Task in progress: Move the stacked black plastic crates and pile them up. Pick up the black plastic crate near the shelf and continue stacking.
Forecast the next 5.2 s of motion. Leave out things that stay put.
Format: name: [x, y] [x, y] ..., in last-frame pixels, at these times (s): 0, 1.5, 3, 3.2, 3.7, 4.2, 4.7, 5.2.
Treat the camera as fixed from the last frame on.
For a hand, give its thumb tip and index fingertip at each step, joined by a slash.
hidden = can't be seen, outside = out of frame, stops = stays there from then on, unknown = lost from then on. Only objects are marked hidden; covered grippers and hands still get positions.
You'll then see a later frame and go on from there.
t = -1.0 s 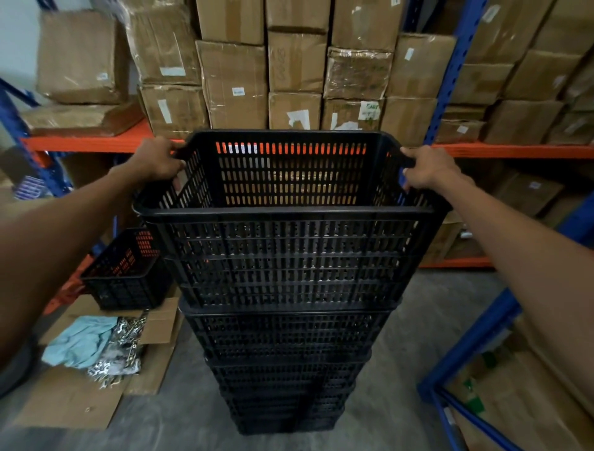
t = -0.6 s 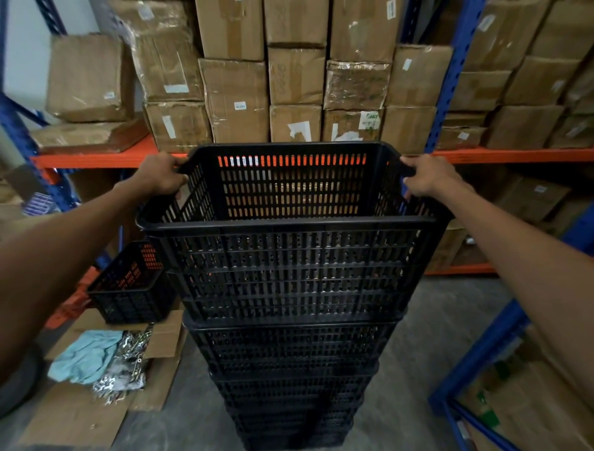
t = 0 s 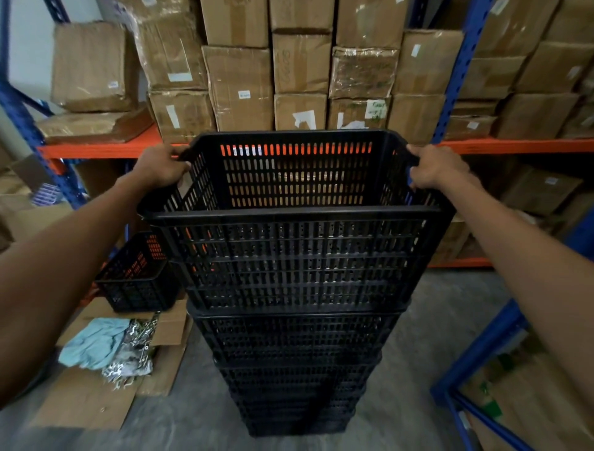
black slotted plastic crate: [139, 274] [139, 274] [139, 274] [139, 274] [139, 274] [139, 274] [143, 264] [151, 275]
left hand: [188, 163]/[191, 152] [192, 166]/[179, 161] [148, 140]/[147, 148] [60, 151]/[60, 157] outside [89, 267]/[90, 271] [131, 269]/[118, 280] [128, 286]/[122, 291]
right hand: [414, 171]/[410, 142] [408, 175]/[408, 146] [252, 111]/[270, 98] [121, 97]/[143, 92] [36, 214]/[52, 207] [122, 233]/[129, 228] [167, 236]/[165, 228] [173, 236]/[172, 234]

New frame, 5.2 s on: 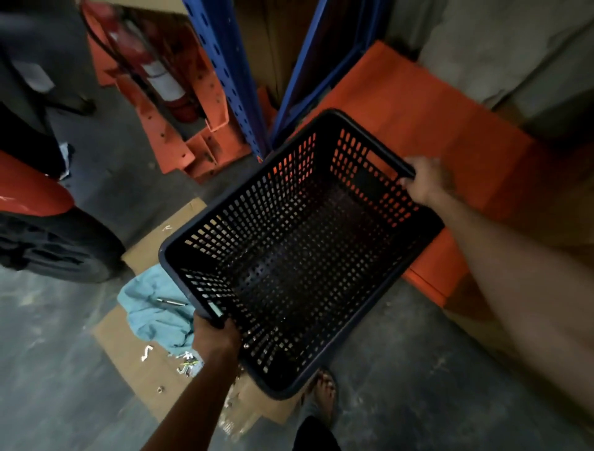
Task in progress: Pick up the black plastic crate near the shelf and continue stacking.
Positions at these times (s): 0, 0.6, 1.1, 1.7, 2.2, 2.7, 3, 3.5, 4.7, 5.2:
black slotted plastic crate: [299, 251] [214, 346] hidden hidden hidden hidden hidden hidden hidden hidden
left hand: [232, 318]/[217, 312] outside unknown
right hand: [403, 179]/[402, 163] [426, 409]/[444, 397] unknown

